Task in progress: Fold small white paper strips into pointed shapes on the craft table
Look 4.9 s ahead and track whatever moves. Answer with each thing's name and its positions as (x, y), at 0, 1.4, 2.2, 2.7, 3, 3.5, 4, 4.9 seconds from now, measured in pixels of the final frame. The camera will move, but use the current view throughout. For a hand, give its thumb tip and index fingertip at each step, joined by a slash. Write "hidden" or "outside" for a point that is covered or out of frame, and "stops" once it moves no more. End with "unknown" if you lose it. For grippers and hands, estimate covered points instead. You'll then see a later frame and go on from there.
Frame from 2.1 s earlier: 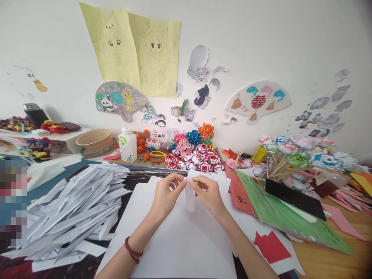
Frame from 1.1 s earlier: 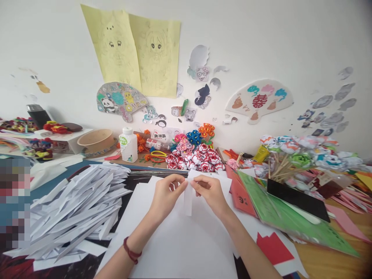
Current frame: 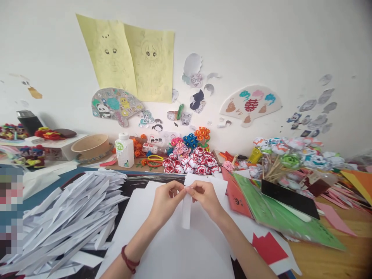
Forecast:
small folded white paper: (187, 208) (189, 207) (195, 200) (205, 187) (198, 191) (189, 204) (190, 202) (197, 194)
left hand: (187, 188)/(185, 192) (186, 188)/(185, 198) (193, 189)/(192, 200) (196, 206)/(195, 215) (181, 186)/(182, 196) (192, 191)/(191, 200) (194, 193)/(193, 201) (197, 200)/(197, 206)
right hand: (187, 188)/(188, 194) (188, 185)/(190, 193) (195, 180)/(196, 187) (208, 173)/(209, 181) (203, 175)/(204, 182) (191, 183)/(192, 190) (192, 181)/(193, 188) (201, 176)/(201, 181)

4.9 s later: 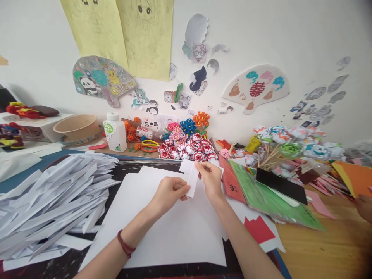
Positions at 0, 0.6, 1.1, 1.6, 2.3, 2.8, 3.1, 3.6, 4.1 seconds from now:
small folded white paper: (192, 180) (187, 171) (181, 177) (180, 184) (181, 183) (184, 186) (186, 187) (186, 189) (186, 191)
left hand: (193, 187)/(192, 192) (186, 177)/(186, 179) (178, 171)/(178, 173) (173, 170)/(172, 175) (175, 171)/(178, 170) (177, 169)/(177, 172) (178, 171)/(177, 174) stops
right hand: (198, 162)/(197, 167) (202, 159)/(189, 162) (180, 178)/(176, 177) (180, 174)/(183, 181) (179, 174)/(178, 175) (182, 175)/(179, 176) (181, 175)/(180, 177) (179, 179)/(186, 183) (181, 177)/(189, 186)

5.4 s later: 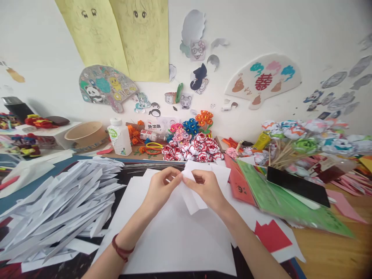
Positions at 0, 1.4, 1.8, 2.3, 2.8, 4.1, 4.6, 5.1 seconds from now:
small folded white paper: (192, 194) (193, 184) (183, 177) (191, 163) (191, 164) (186, 162) (189, 164) (190, 164)
left hand: (183, 174)/(182, 178) (181, 176)/(181, 180) (174, 169)/(174, 172) (182, 174)/(180, 179) (177, 180)/(186, 172) (181, 171)/(179, 177) (181, 173)/(180, 181) (181, 174)/(182, 183)
right hand: (186, 177)/(200, 184) (190, 172)/(191, 178) (186, 175)/(186, 170) (186, 173)/(185, 177) (193, 172)/(198, 181) (187, 174)/(185, 179) (185, 177)/(182, 180) (185, 179)/(183, 180)

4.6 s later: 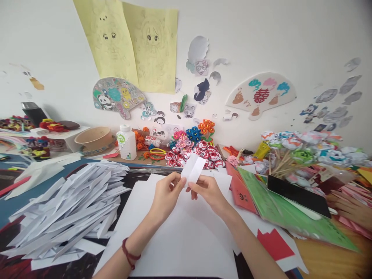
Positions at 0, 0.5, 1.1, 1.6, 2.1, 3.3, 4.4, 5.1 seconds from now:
left hand: (186, 179)/(184, 186) (186, 179)/(186, 188) (185, 180)/(187, 190) (188, 184)/(188, 190) (187, 184)/(186, 192) (190, 186)/(188, 195) (190, 183)/(186, 191) (191, 185)/(187, 195)

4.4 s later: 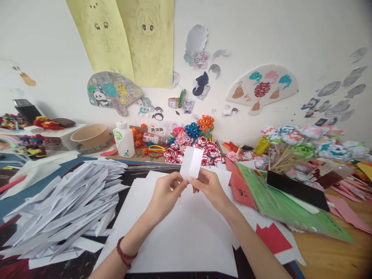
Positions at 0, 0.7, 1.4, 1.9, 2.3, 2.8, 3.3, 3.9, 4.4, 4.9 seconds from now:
small folded white paper: (191, 164) (197, 171) (198, 173) (201, 170) (199, 171) (199, 174) (186, 185) (186, 191) (192, 195) (189, 189)
left hand: (188, 180)/(184, 188) (190, 182)/(186, 191) (187, 179)/(186, 187) (192, 184)/(190, 193) (191, 187)/(190, 196) (182, 186)/(183, 193) (180, 176)/(181, 180) (178, 180)/(182, 177) (185, 176)/(185, 178) (184, 179)/(181, 180)
right hand: (191, 178)/(188, 177) (191, 179)/(190, 182) (191, 182)/(188, 184) (193, 177)/(192, 181) (192, 179)/(191, 182) (191, 181)/(191, 183) (184, 194)/(186, 196) (182, 182)/(190, 191) (187, 182)/(199, 190) (187, 182)/(187, 187)

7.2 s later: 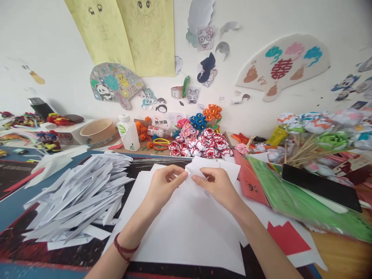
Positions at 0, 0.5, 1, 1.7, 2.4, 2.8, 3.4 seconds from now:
small folded white paper: (198, 180) (198, 183) (199, 185) (198, 185) (196, 187) stops
right hand: (195, 176)/(207, 184) (194, 177)/(199, 185) (192, 178)/(208, 185) (193, 179)/(206, 187) (191, 178)/(198, 188) (193, 178)/(202, 188) (190, 181)/(209, 187)

